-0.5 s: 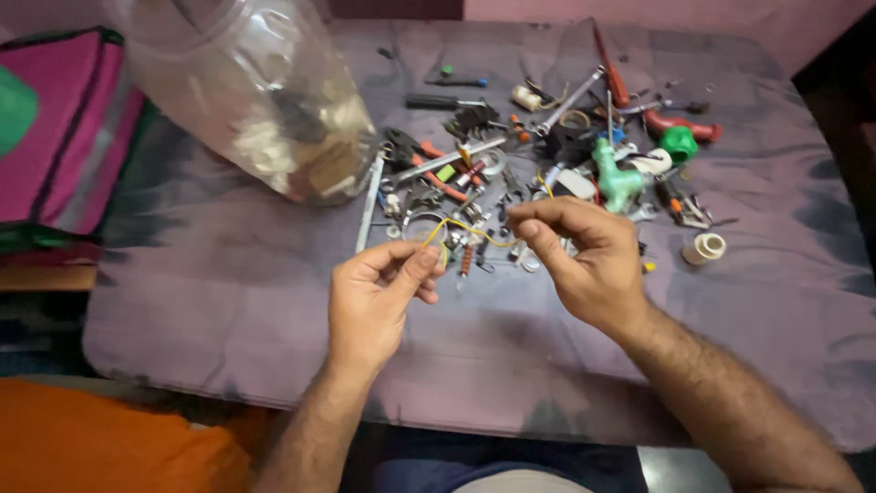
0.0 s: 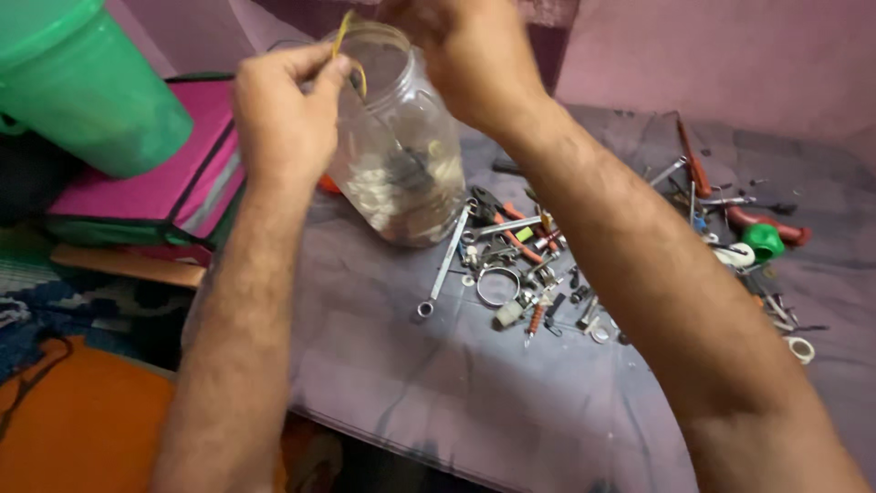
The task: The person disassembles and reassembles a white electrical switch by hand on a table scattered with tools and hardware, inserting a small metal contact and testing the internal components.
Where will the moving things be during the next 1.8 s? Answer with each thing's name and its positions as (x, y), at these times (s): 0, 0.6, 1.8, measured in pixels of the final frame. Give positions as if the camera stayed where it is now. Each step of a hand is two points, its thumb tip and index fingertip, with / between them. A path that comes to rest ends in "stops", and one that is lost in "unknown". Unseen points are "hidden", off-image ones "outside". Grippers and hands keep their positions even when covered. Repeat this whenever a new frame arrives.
thin yellow wire: (348, 47) (338, 75) hidden
left hand: (345, 56)/(341, 47) (306, 44)/(290, 24) (372, 88)/(375, 70)

